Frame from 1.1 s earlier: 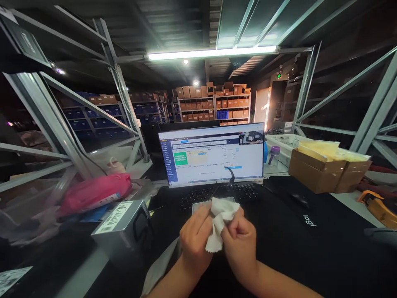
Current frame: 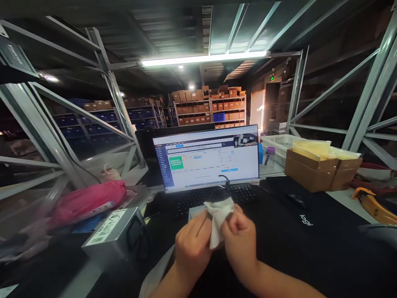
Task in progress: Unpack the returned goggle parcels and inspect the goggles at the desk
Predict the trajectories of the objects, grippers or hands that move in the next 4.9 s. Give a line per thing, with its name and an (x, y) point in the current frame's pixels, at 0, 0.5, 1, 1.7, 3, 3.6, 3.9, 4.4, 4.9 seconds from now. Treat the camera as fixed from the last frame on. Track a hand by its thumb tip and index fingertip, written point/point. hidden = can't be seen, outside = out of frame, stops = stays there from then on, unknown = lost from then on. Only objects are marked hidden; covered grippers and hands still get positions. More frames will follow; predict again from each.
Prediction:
clear goggles with black arms: (222, 199) (208, 217) (220, 224) (208, 220) (228, 191) (217, 220) (219, 218) stops
off-white cleaning cloth: (218, 218) (247, 195) (245, 234) (275, 193) (274, 207) stops
left hand: (213, 225)/(215, 224) (201, 215)/(204, 214) (216, 235)/(219, 240) (203, 228)/(205, 227) (195, 220)/(190, 202) (204, 210)/(207, 208) (208, 208)/(209, 208) stops
right hand: (221, 214)/(240, 231) (249, 193)/(267, 195) (235, 232)/(249, 235) (264, 195)/(277, 195) (243, 186)/(242, 185) (235, 206)/(232, 206) (235, 204)/(232, 205) (237, 204)/(235, 207) (237, 207)/(235, 207)

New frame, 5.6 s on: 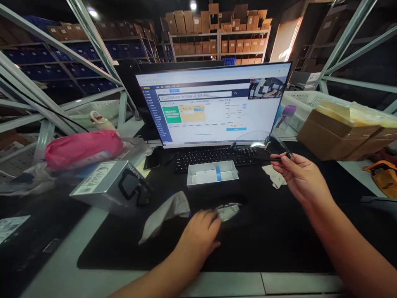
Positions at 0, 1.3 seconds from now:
clear goggles with black arms: (262, 151) (253, 178)
grey pouch with blue drawstring: (165, 214) (173, 201)
left hand: (214, 241)/(220, 223) (171, 209)/(175, 207)
right hand: (281, 157)/(280, 156) (275, 185)/(274, 181)

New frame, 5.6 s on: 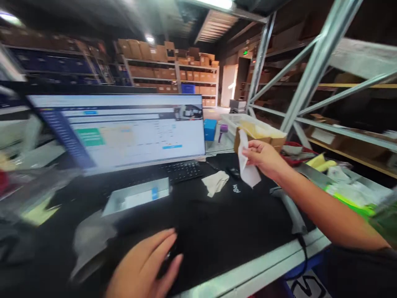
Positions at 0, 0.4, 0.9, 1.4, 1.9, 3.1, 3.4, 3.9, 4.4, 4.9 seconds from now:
white tissue paper sheet: (247, 161) (129, 223) (116, 246) (102, 260) (115, 263) (111, 255) (122, 254) (127, 241) (129, 238) (127, 241)
right hand: (241, 152)/(246, 149) (115, 229)/(134, 210) (132, 228)/(128, 227) (148, 258)/(128, 250) (140, 254)/(148, 250) (134, 261)/(125, 260) (145, 246)/(146, 252) (160, 229)/(162, 224) (234, 208)/(220, 206) (223, 208)/(218, 206)

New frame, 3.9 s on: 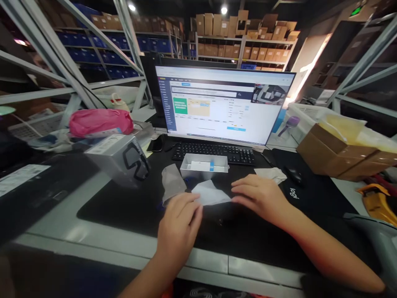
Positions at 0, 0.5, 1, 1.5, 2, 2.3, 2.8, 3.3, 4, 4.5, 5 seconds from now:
clear goggles with black arms: (259, 199) (259, 199) (259, 201) (258, 222) (261, 232) (261, 228) (260, 220) (260, 229) (242, 233) (235, 234) (230, 225)
white tissue paper sheet: (210, 194) (209, 192) (205, 193) (214, 197) (215, 198) (215, 198) (217, 194) (220, 195) (221, 202) (220, 205) (218, 200)
left hand: (199, 208)/(203, 208) (200, 203)/(197, 206) (198, 205)/(197, 209) (210, 211)/(211, 216) (207, 208)/(210, 217) (205, 212)/(211, 211) (206, 214)/(214, 211) (212, 209)/(222, 200) (219, 226)/(229, 214) (214, 233)/(219, 243) (207, 234)/(205, 255)
right hand: (235, 197)/(235, 194) (295, 211)/(277, 201) (283, 205)/(277, 201) (285, 223)/(278, 219) (298, 241)/(286, 235) (294, 239)/(284, 232) (290, 238)/(284, 230) (292, 252)/(288, 246) (272, 249)/(265, 241) (267, 243)/(258, 233) (265, 240)/(253, 227)

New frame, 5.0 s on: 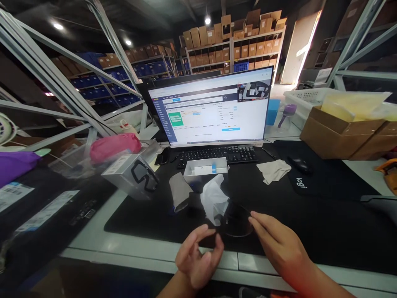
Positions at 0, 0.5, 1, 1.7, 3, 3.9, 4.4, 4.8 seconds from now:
clear goggles with black arms: (231, 222) (233, 216) (222, 209) (215, 220) (207, 208) (208, 207) (228, 163) (228, 165)
white tissue paper sheet: (215, 199) (213, 200) (211, 200) (201, 199) (190, 196) (199, 206) (225, 161) (226, 164)
left hand: (208, 232)/(201, 248) (222, 203)/(227, 199) (219, 184)/(227, 190) (208, 214)/(206, 224) (196, 210)/(199, 227) (216, 226)/(218, 236) (180, 211)/(184, 208) (176, 197)/(186, 186)
right hand: (264, 231)/(248, 220) (267, 229)/(246, 219) (248, 203)/(236, 202) (230, 217)/(226, 219) (225, 193)/(218, 193) (221, 203)/(209, 205) (232, 168)/(232, 160) (233, 169)/(234, 167)

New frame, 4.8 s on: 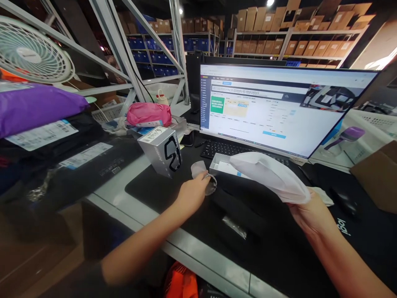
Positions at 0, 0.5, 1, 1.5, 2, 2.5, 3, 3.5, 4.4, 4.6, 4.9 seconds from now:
clear goggles with black arms: (273, 177) (254, 181) (234, 180) (219, 181) hidden hidden hidden hidden hidden hidden hidden
white tissue paper sheet: (270, 175) (252, 180) (234, 182) (220, 185) (220, 170) (213, 188) (223, 195) (224, 209) (248, 200) hidden hidden
grey pouch with blue drawstring: (203, 176) (212, 162) (205, 175) (197, 173) (180, 164) (186, 168) (202, 189) (205, 190) (228, 176) (238, 168) (283, 175)
left hand: (199, 186)/(210, 178) (210, 177)/(219, 159) (207, 178)/(215, 156) (204, 179)/(211, 157) (201, 179)/(210, 158) (209, 193)/(220, 174) (202, 203)/(212, 191) (189, 219)/(193, 220) (209, 178)/(221, 166) (222, 173)/(232, 162) (221, 220)/(225, 209)
right hand: (281, 184)/(280, 181) (267, 189)/(263, 184) (254, 191)/(244, 198) (242, 197)/(230, 201) (229, 179)/(227, 187) (222, 179)/(216, 178) (223, 188)/(223, 194) (262, 175)/(259, 171) (288, 179)/(284, 166) (238, 188)/(251, 145) (273, 176)/(277, 149)

